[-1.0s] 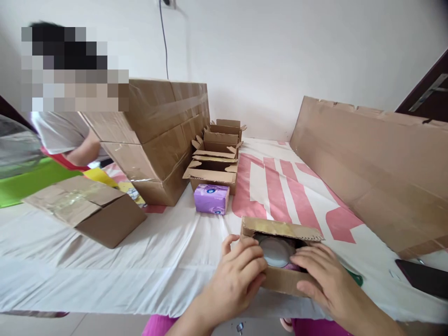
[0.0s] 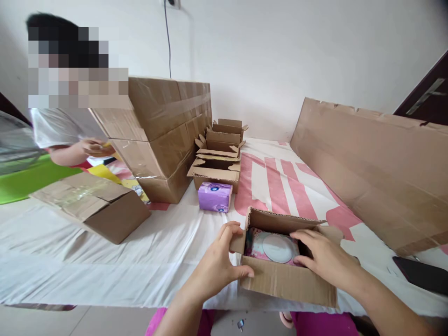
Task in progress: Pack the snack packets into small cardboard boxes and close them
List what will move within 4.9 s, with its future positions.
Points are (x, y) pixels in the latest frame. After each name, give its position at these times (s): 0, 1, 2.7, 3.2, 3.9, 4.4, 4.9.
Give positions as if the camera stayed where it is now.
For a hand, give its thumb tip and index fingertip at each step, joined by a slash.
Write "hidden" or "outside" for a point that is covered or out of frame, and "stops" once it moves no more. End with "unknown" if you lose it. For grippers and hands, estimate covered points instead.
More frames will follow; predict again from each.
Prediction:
small cardboard box: (287, 261) (291, 279) (280, 265) (250, 249) (220, 230) (221, 238) (226, 230)
teal and pink wet wipes pack: (273, 247) (271, 254) (348, 213) (352, 308) (221, 281) stops
left hand: (252, 270)/(244, 234) (242, 245)/(244, 235) (330, 200)/(307, 190) (243, 257)/(256, 238) (224, 247)/(230, 225) (237, 246)/(235, 234) (205, 197)/(211, 191)
right hand: (296, 254)/(289, 236) (292, 261)/(284, 248) (347, 213)/(330, 195) (362, 305)/(342, 267) (240, 276)/(244, 244) (266, 269)/(262, 260) (232, 196)/(228, 195)

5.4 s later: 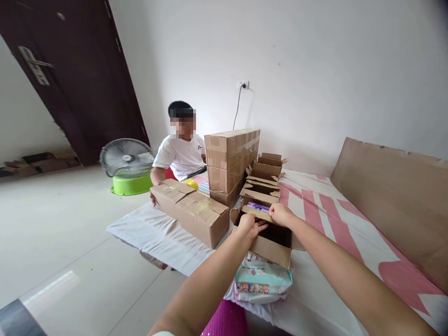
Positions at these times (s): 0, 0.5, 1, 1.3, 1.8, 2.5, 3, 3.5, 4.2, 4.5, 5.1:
small cardboard box: (269, 239) (270, 241) (269, 241) (269, 245) (269, 248) stops
left hand: (258, 215)/(258, 209) (262, 215)/(261, 207) (264, 215)/(262, 208) (263, 217)/(262, 208) (262, 221)/(262, 209) stops
right hand: (265, 213)/(269, 215) (267, 209)/(265, 207) (258, 211)/(257, 210) (265, 214)/(261, 211) (275, 223)/(274, 218) (276, 225)/(275, 227) (293, 215)/(292, 214) (266, 225)/(257, 222) (277, 215)/(270, 204) (273, 214)/(268, 205) (270, 211)/(267, 207)

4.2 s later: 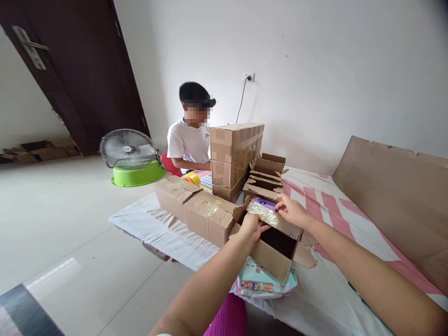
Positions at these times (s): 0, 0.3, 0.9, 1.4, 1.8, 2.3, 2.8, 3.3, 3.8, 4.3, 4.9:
green utility knife: (385, 310) (385, 310) (385, 310) (385, 310) (385, 310) (385, 310) (385, 310) (385, 310) (385, 310) (428, 326) hidden
left hand: (265, 219)/(262, 206) (265, 220)/(261, 206) (266, 218)/(263, 206) (266, 220)/(263, 206) (266, 220)/(264, 205) (266, 219)/(264, 206) (266, 219)/(263, 205) (265, 219)/(261, 204) (266, 219)/(261, 204) (264, 219)/(262, 206) (269, 219)/(269, 213)
right hand: (281, 211)/(274, 200) (277, 210)/(272, 201) (274, 208)/(271, 203) (277, 209)/(276, 202) (272, 204)/(276, 199) (275, 213)/(271, 205) (281, 212)/(282, 212) (330, 228)/(331, 236) (339, 307)/(337, 312) (349, 307)/(350, 301) unknown

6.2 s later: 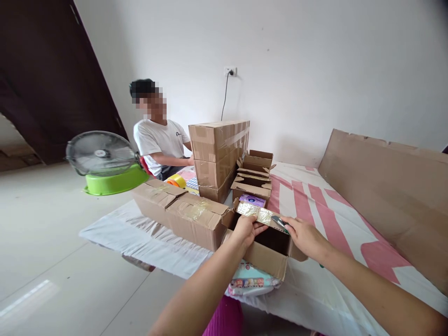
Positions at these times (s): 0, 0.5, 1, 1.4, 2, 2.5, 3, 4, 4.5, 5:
small cardboard box: (263, 243) (263, 242) (255, 240) (255, 240) (255, 238) (254, 237) (254, 238) (254, 238) (256, 237) (255, 241)
green utility knife: (290, 230) (287, 228) (280, 230) (291, 238) (281, 230) (290, 236) (284, 230) (308, 227) (330, 271) (330, 271)
left hand: (259, 217)/(258, 210) (261, 214)/(259, 210) (273, 223)/(268, 217) (275, 225)/(269, 218) (272, 226)/(268, 216) (272, 227)/(268, 217) (273, 227)/(268, 216) (275, 230)/(269, 221) stops
right hand: (287, 224)/(279, 218) (284, 224)/(276, 216) (275, 228)/(268, 218) (274, 224)/(267, 222) (275, 225)/(267, 214) (274, 223)/(266, 216) (271, 226)/(264, 217) (294, 223)/(288, 212) (309, 229)/(303, 225) (260, 223)/(257, 227)

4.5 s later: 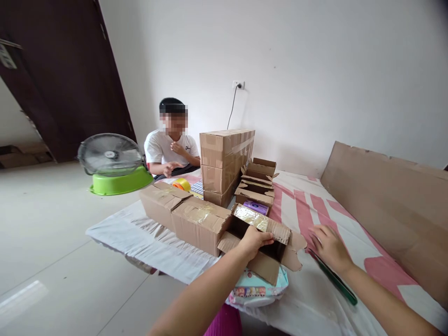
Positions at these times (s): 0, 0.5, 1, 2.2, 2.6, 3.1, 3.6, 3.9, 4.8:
small cardboard box: (258, 244) (258, 247) (258, 248) (258, 248) (259, 248) (259, 248) (260, 247) (258, 245) (261, 226)
left hand: (278, 235)/(271, 229) (278, 238)/(271, 226) (279, 238)/(272, 229) (267, 226)/(266, 232) (268, 224)/(266, 233) (267, 226)/(265, 233) (266, 227)/(262, 233) (263, 225)/(263, 233) (272, 245)/(277, 231)
right hand: (311, 239)/(305, 235) (263, 229)/(260, 234) (266, 221)/(262, 225) (261, 222)/(260, 226) (262, 220)/(260, 222) (263, 214)/(262, 217) (263, 207)/(268, 210) (285, 198)/(286, 201) (358, 283)/(347, 278)

